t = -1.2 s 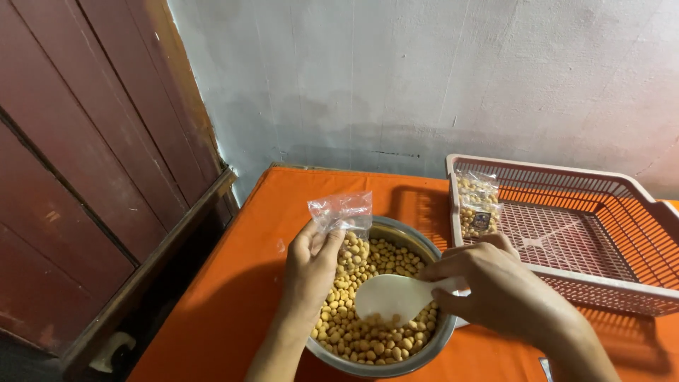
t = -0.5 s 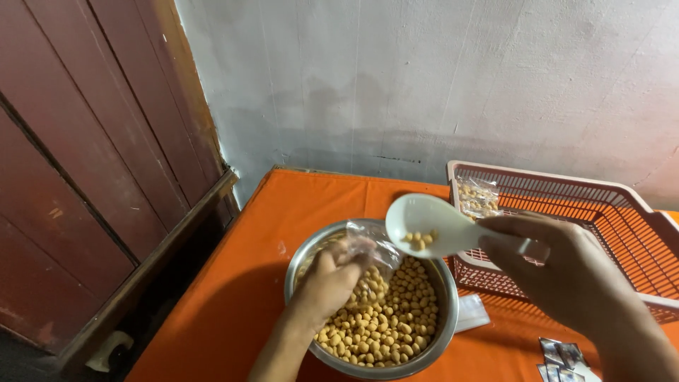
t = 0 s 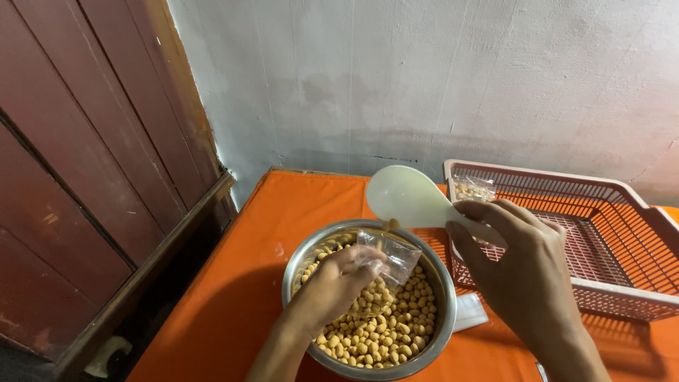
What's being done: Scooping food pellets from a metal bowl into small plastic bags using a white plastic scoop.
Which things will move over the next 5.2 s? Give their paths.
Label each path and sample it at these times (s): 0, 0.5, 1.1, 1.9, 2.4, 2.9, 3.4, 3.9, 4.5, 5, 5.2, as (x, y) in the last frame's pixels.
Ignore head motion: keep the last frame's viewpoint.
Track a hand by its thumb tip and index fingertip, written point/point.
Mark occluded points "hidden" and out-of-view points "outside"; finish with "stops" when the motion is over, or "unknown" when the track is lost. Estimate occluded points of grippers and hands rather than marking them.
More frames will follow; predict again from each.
white plastic scoop: (422, 204) (407, 304) (403, 320) (423, 210) (439, 182) (408, 312) (434, 277) (428, 207) (417, 301) (439, 295) (448, 259)
small clear plastic bag of pellets: (380, 271) (354, 248) (358, 251) (381, 271) (379, 266) (360, 252) (359, 258) (375, 268) (358, 259) (356, 254) (353, 244)
left hand: (377, 263)/(386, 257) (351, 237)/(361, 237) (353, 239)/(339, 229) (383, 260)/(388, 259) (374, 262)/(387, 250) (356, 244)/(362, 233) (359, 251)/(367, 242) (377, 256)/(379, 248) (348, 230)/(353, 231) (337, 238)/(365, 236) (374, 263)/(374, 242)
right hand: (453, 225)/(455, 215) (433, 302)/(421, 288) (433, 295)/(423, 297) (458, 232)/(457, 212) (469, 217)/(479, 201) (429, 313)/(421, 300) (468, 274)/(463, 272) (460, 226)/(464, 220) (436, 291)/(435, 293) (478, 282)/(477, 297) (485, 256)/(482, 269)

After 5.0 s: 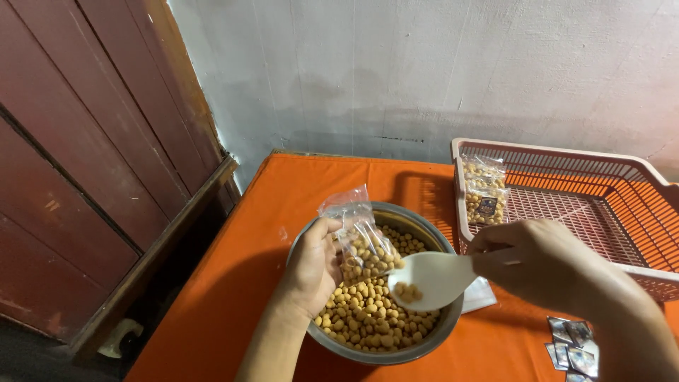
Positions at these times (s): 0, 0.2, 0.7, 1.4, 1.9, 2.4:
white plastic scoop: (445, 276) (455, 239) (413, 190) (419, 277) (440, 228) (424, 186)
small clear plastic bag of pellets: (359, 236) (355, 226) (385, 257) (358, 232) (354, 231) (377, 254)
left hand: (338, 220)/(368, 217) (377, 245)/(377, 223) (402, 279)/(405, 257) (374, 248)/(363, 224) (374, 255)/(360, 225) (403, 277)/(390, 238)
right hand: (486, 262)/(484, 278) (494, 236)/(489, 250) (441, 217)/(445, 203) (443, 274)/(454, 286) (469, 232)/(472, 242) (452, 215)/(455, 194)

